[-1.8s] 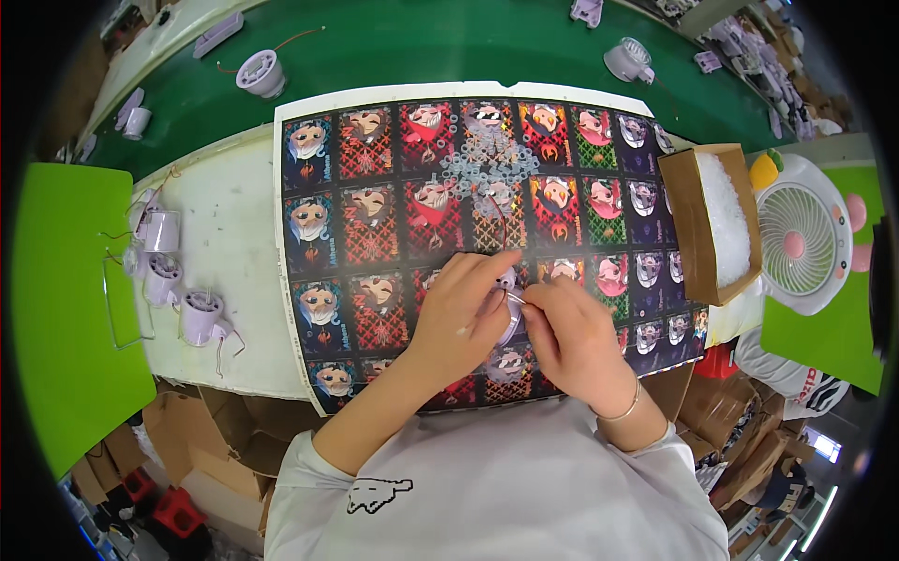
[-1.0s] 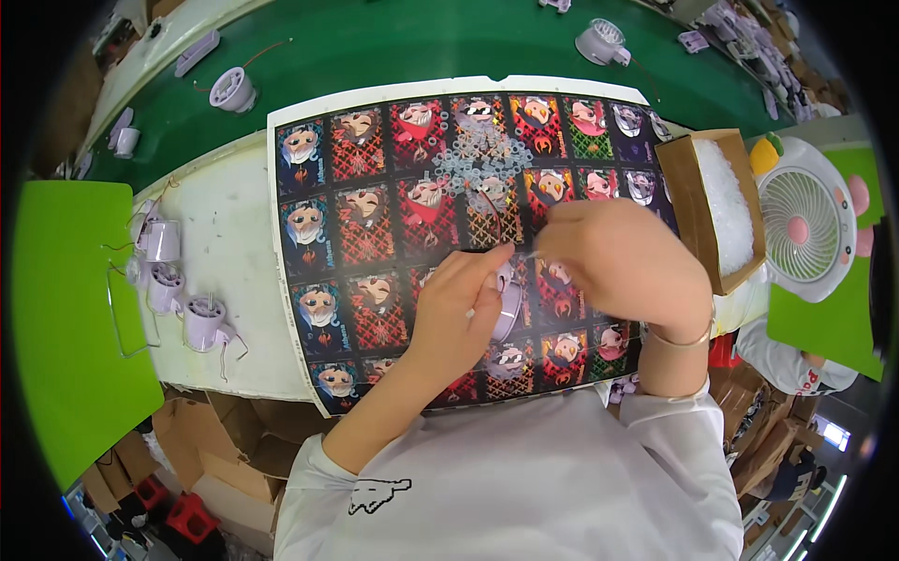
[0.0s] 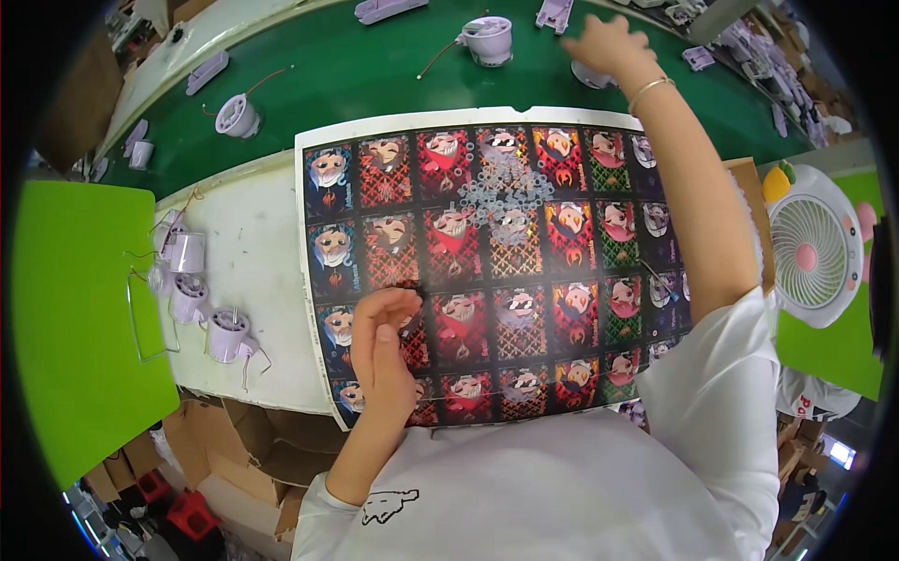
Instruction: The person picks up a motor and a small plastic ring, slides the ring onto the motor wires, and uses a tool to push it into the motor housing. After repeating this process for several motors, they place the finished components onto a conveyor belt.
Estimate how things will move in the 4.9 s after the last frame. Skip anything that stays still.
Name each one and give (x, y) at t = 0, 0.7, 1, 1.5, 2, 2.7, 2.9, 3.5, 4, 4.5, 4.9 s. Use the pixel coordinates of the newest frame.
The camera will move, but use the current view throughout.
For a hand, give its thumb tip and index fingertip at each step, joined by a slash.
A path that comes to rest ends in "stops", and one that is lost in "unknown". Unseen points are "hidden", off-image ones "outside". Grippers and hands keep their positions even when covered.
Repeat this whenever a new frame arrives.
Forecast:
lilac motor housing with wires: (591, 72) (436, 357) (446, 336) (475, 338) (518, 336) (525, 323) (527, 320) (535, 333) stops
thin metal pick with blue handle: (659, 279) (659, 279) (659, 279) (659, 279) (659, 279) (659, 279) (659, 279) (659, 279) (610, 295) (551, 313) (580, 299)
left hand: (384, 325)/(397, 290) (394, 354)/(402, 307) (453, 354)/(412, 305) (466, 387)/(492, 366) (520, 367)/(540, 348) (537, 345)/(546, 322) (520, 327)/(519, 302) (531, 316)/(547, 284) (521, 310)/(548, 283) (531, 312)/(545, 279) (528, 305)/(540, 278)
right hand: (564, 44)/(589, 23) (489, 356)/(456, 321) (503, 301)/(493, 286) (533, 291)/(532, 281) (566, 394)/(559, 382) (572, 344)/(574, 336) (612, 288)/(587, 300) (559, 318)/(550, 306) (634, 290)/(638, 289) (561, 333)/(556, 308) (574, 324)/(555, 292)

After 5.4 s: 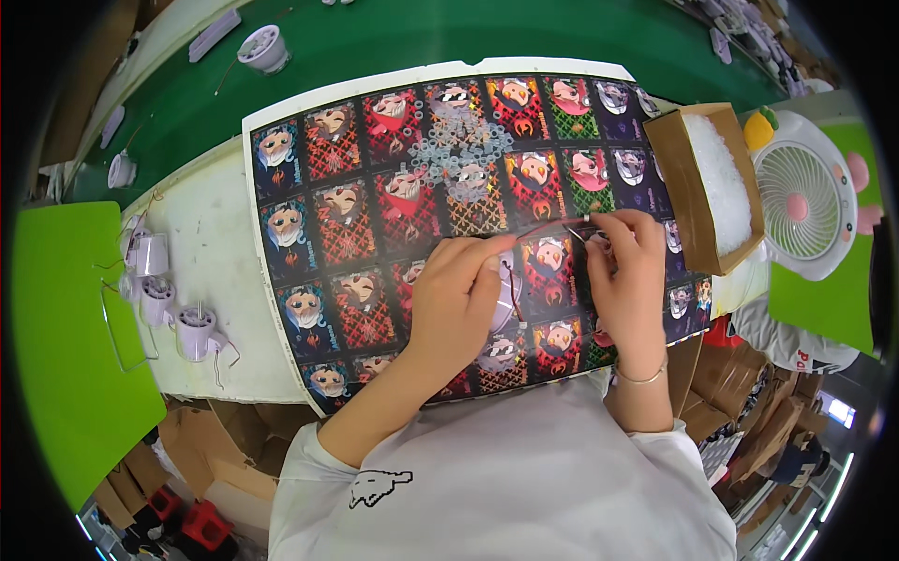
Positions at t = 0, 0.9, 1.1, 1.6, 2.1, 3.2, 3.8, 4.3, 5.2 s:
lilac motor housing with wires: (503, 295) (446, 290) (412, 279) (424, 273) (426, 284) (455, 290) (455, 278) (465, 278) (432, 295)
thin metal pick with blue handle: (582, 237) (572, 180) (568, 161) (568, 161) (568, 161) hidden hidden (485, 271) hidden
left hand: (491, 263)/(508, 243) (495, 339)/(515, 312) (505, 337)/(528, 308) (521, 329)/(537, 303) (524, 331)/(544, 293) (483, 289)/(493, 231) (482, 289)/(488, 230) (479, 282)/(480, 222) (481, 268)/(486, 228)
right hand: (600, 242)/(601, 227) (511, 197)/(516, 191) (569, 254)/(576, 249) (569, 336)/(577, 319) (556, 342)/(557, 316) (519, 273)/(496, 264) (541, 283)/(539, 273) (508, 285)/(497, 253) (582, 269)/(598, 233)

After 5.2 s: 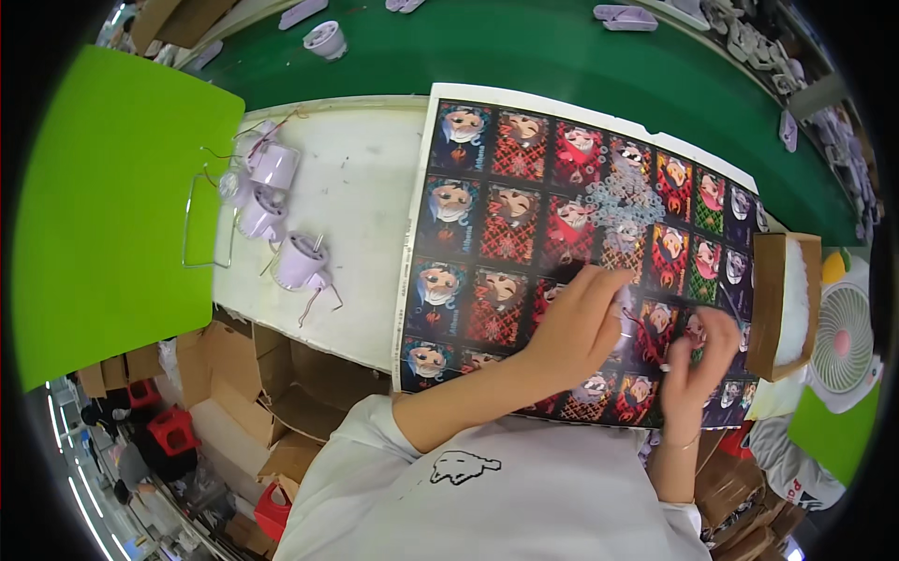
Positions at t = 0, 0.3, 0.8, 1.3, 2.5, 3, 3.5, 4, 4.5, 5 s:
lilac motor housing with wires: (624, 317) (720, 170) (739, 108) stops
lilac motor housing with wires: (301, 261) (301, 261) (293, 263) (522, 284) (632, 302) (621, 332) stops
thin metal pick with blue handle: hidden hidden hidden (774, 288) (774, 288) (774, 288) (774, 288) (728, 305) (672, 321) (715, 291)
left hand: (609, 307)/(628, 276) (346, 262)/(352, 243) (314, 307)/(307, 294) (441, 331)/(472, 314) (632, 343)/(658, 329) (621, 327)/(635, 304) (622, 320)/(638, 294) (614, 321)/(637, 297) (611, 312)/(635, 289) (613, 301)/(631, 289)
right hand: (677, 336)/(699, 311) (696, 185)/(726, 142) (682, 146)/(681, 130) (637, 251)/(637, 240) (671, 362)/(684, 344) (701, 321)/(693, 306) (641, 333)/(643, 311) (722, 290)/(726, 291) (629, 348)/(639, 326) (658, 319)/(648, 299)

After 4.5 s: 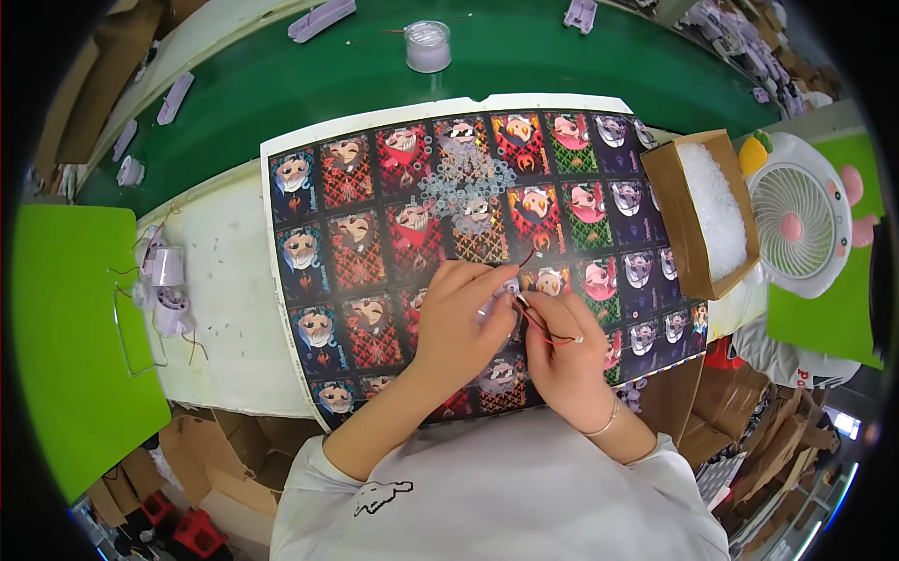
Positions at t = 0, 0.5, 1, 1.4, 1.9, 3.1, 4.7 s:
lilac motor housing with wires: (506, 306) (509, 316) (491, 310) (478, 332) (513, 302) (509, 316) (521, 305)
thin metal pick with blue handle: (521, 300) (583, 243) (623, 203) (623, 203) (623, 203) (623, 203) (523, 296)
left hand: (495, 298)/(511, 267) (491, 287)/(507, 268) (462, 305)/(467, 263) (476, 365)/(484, 345) (530, 366)/(549, 343) (510, 311)/(519, 277) (500, 300)/(509, 267)
right hand: (527, 327)/(523, 304) (549, 288)/(529, 272) (503, 340)/(492, 297) (522, 192)/(522, 183) (529, 198)/(537, 190) (545, 285)/(534, 285) (519, 315)/(520, 295)

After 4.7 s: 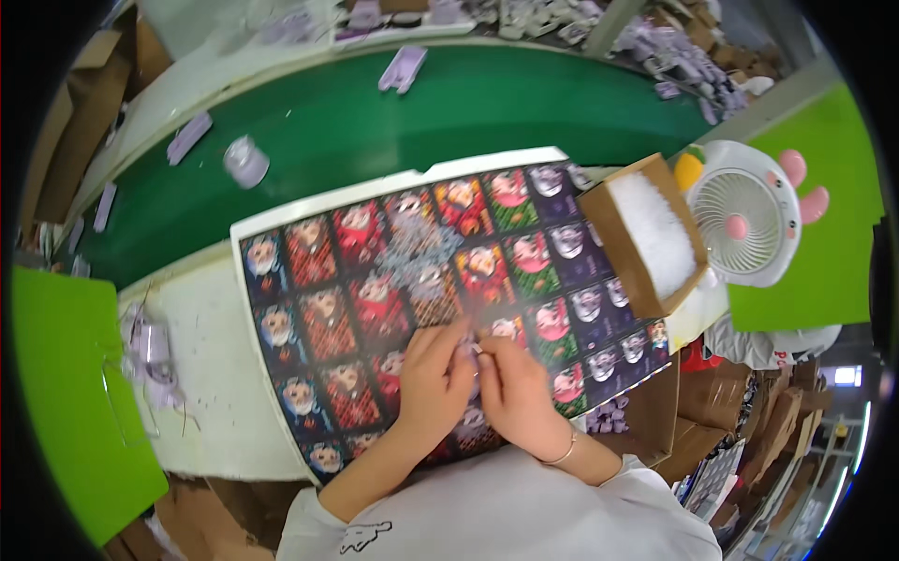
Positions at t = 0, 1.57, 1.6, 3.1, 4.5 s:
lilac motor housing with wires: (471, 365) (438, 92) (434, 90) (284, 147) (284, 147)
lilac motor housing with wires: (163, 384) (164, 386) (163, 386) hidden (446, 381)
thin metal pick with blue handle: (480, 349) hidden hidden (603, 265) (603, 265)
left hand: (462, 354)/(467, 323) (190, 407)/(185, 409) (189, 409)/(185, 410) (488, 397)/(496, 373) (441, 382)/(447, 343)
right hand: (481, 365)/(480, 347) (448, 104)/(449, 61) (444, 103)/(444, 61) (520, 399)/(513, 391) (465, 396)/(468, 358)

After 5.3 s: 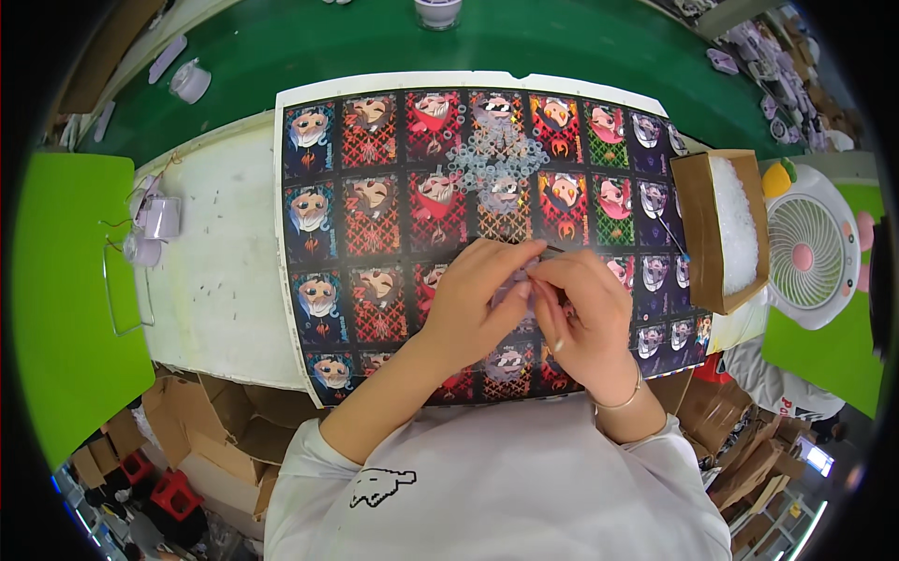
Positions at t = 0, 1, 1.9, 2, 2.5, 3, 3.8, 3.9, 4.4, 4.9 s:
lilac motor housing with wires: (517, 290) (516, 285) (514, 309) (499, 306) (495, 310) (502, 310) (511, 309) (503, 316) (510, 307) (506, 304)
thin metal pick with blue handle: (673, 237) (534, 278) hidden hidden hidden hidden (646, 265) (646, 265) (614, 276) (584, 287)
left hand: (510, 276)/(539, 243) (518, 279)/(533, 238) (493, 304)/(509, 272) (461, 330)/(468, 301) (496, 348)/(516, 342) (521, 343)/(542, 317) (498, 296)/(515, 260) (489, 291)/(513, 254) (489, 291)/(517, 255) (485, 286)/(510, 249)
right hand: (543, 286)/(539, 268) (544, 302)/(542, 281) (612, 256)/(614, 244) (603, 247)/(607, 231) (501, 214)/(496, 202) (561, 344)/(557, 324) (561, 270)/(564, 254) (521, 291)/(515, 276) (640, 246)/(644, 234) (587, 294)/(592, 289)

